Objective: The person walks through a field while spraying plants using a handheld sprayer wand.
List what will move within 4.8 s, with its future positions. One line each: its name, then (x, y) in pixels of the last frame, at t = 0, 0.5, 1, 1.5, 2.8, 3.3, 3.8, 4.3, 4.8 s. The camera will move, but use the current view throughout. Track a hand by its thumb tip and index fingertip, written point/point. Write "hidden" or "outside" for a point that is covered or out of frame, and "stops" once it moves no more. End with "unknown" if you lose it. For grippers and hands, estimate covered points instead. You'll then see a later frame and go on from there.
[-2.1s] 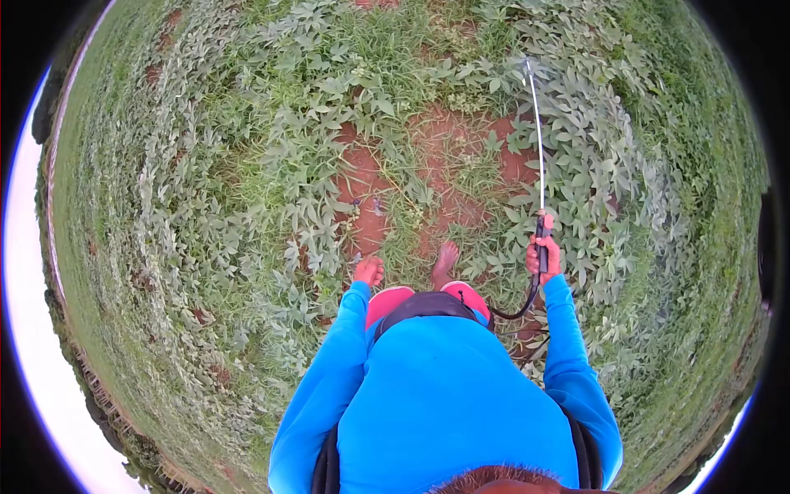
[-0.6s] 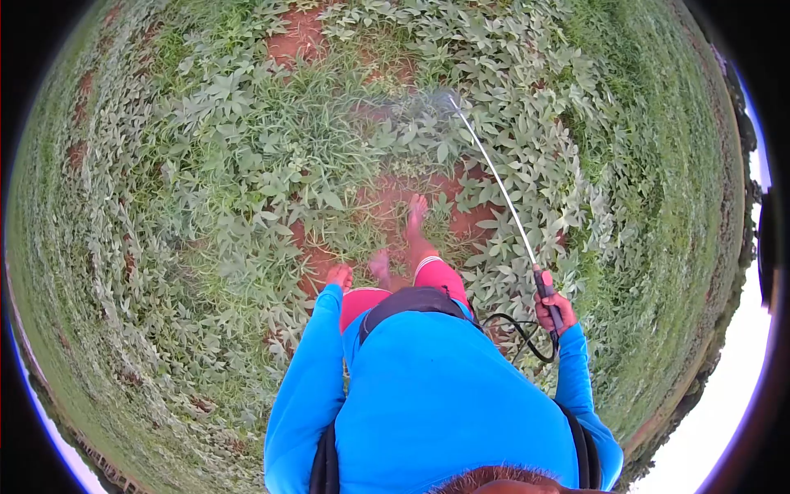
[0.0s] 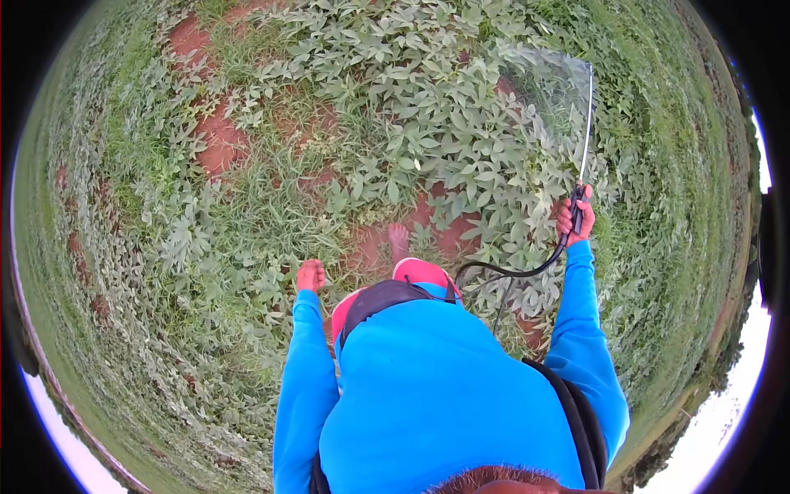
metal sprayer wand with black handle: (586, 148) (517, 85) (247, 172) (148, 279) (315, 13) outside outside (185, 31) (107, 87)
left hand: (312, 260)/(318, 262) (298, 263)/(304, 265) (273, 237)/(279, 237) (256, 251)/(260, 252) (246, 181)/(251, 184) (223, 101)/(228, 107) (208, 119)/(214, 124) (209, 102)/(214, 104) (189, 100)/(194, 100)
right hand: (581, 201)/(571, 204) (531, 147)/(521, 152) (325, 175)/(327, 182) (169, 261)/(182, 263) (336, 47)/(339, 56) outside outside (213, 16)/(216, 20) (128, 59)/(133, 66)

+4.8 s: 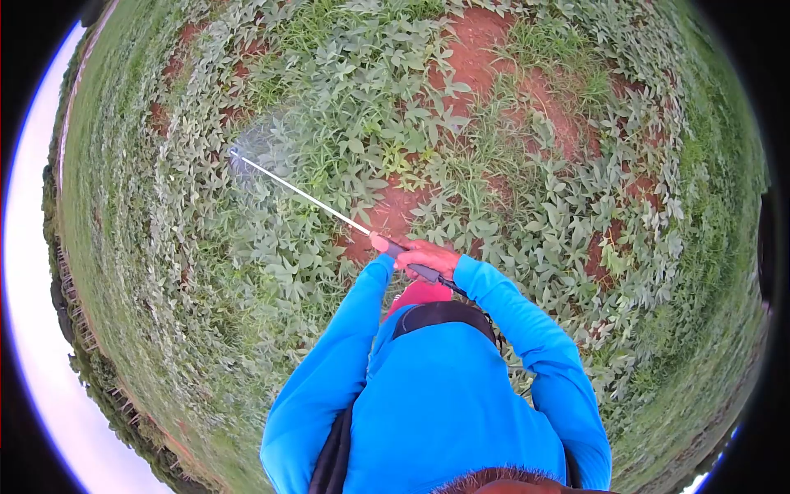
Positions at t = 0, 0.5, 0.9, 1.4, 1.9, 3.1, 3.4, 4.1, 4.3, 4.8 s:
metal sprayer wand with black handle: (333, 211) (455, 139) (583, 210) (690, 259) (720, 269) outside outside (657, 12) (685, 33) hidden
left hand: (405, 244)/(407, 249) (421, 223)/(420, 229) (445, 212)/(444, 217) (504, 164)/(501, 171) (529, 110)/(526, 116) (516, 31)/(516, 39) (509, 17)/(510, 25) (539, 21)/(540, 26) (550, 15)/(550, 20) outside
right hand: (401, 259)/(397, 261) (499, 217)/(492, 219) (594, 324)/(586, 321) (671, 312)/(665, 309) (707, 279)/(702, 276) outside outside (670, 33)/(666, 35) (688, 48)/(684, 48) (716, 74)/(713, 73)

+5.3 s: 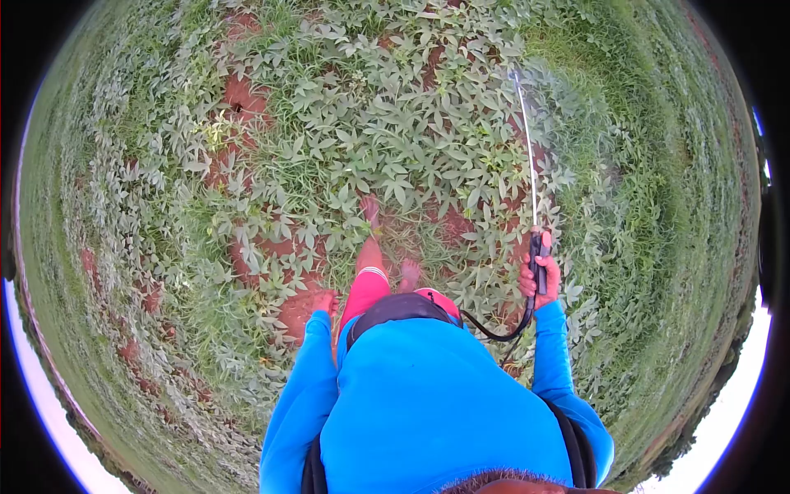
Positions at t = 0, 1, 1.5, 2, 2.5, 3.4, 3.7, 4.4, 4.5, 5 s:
metal sprayer wand with black handle: (533, 180) (178, 176) (189, 100) (357, 80) (510, 43) outside outside (196, 3) outside outside
left hand: (332, 291)/(335, 293) (286, 214)/(292, 219) (276, 205)/(281, 210) (300, 181)/(305, 187) (314, 150)/(317, 156) (286, 129)/(286, 132) (291, 101)/(295, 105) (273, 44)/(276, 48) (268, 41)/(270, 46) (268, 35)/(271, 39)
right hand: (541, 257)/(530, 261) (215, 174)/(228, 183) (217, 113)/(228, 123) (428, 129)/(424, 136) (527, 100)/(516, 104) (493, 11)/(486, 15) outside/(406, 6) outside outside outside

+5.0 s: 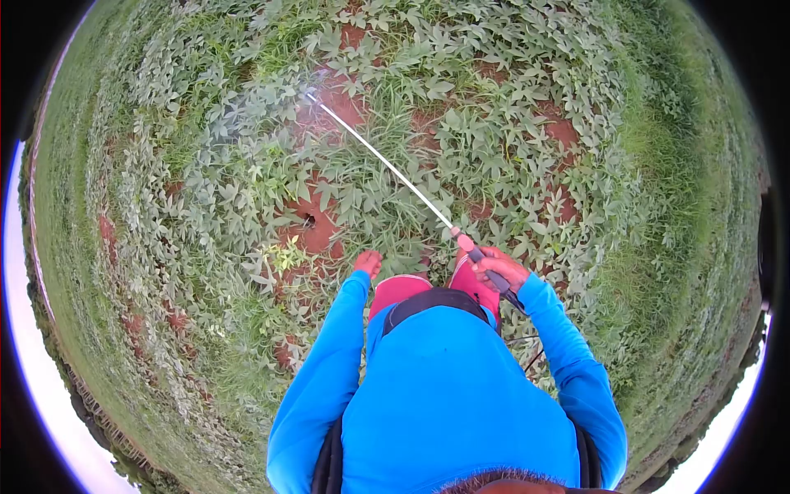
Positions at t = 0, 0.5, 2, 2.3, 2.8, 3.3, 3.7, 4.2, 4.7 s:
metal sprayer wand with black handle: (417, 193) (572, 231) (582, 108) (519, 52) outside outside (521, 13) (629, 37) outside
left hand: (377, 252)/(380, 257) (401, 224)/(402, 229) (414, 110)/(414, 116) (417, 104)/(418, 110) (384, 57)/(385, 62) (386, 55)/(388, 62) (407, 47)/(407, 53) (421, 36)/(421, 42) (384, 36)/(384, 40)
right hand: (478, 265)/(474, 263) (579, 320)/(571, 319) (623, 185)/(614, 188) (598, 103)/(596, 108) outside outside (584, 47)/(584, 53) (637, 69)/(629, 69) (619, 16)/(611, 15)

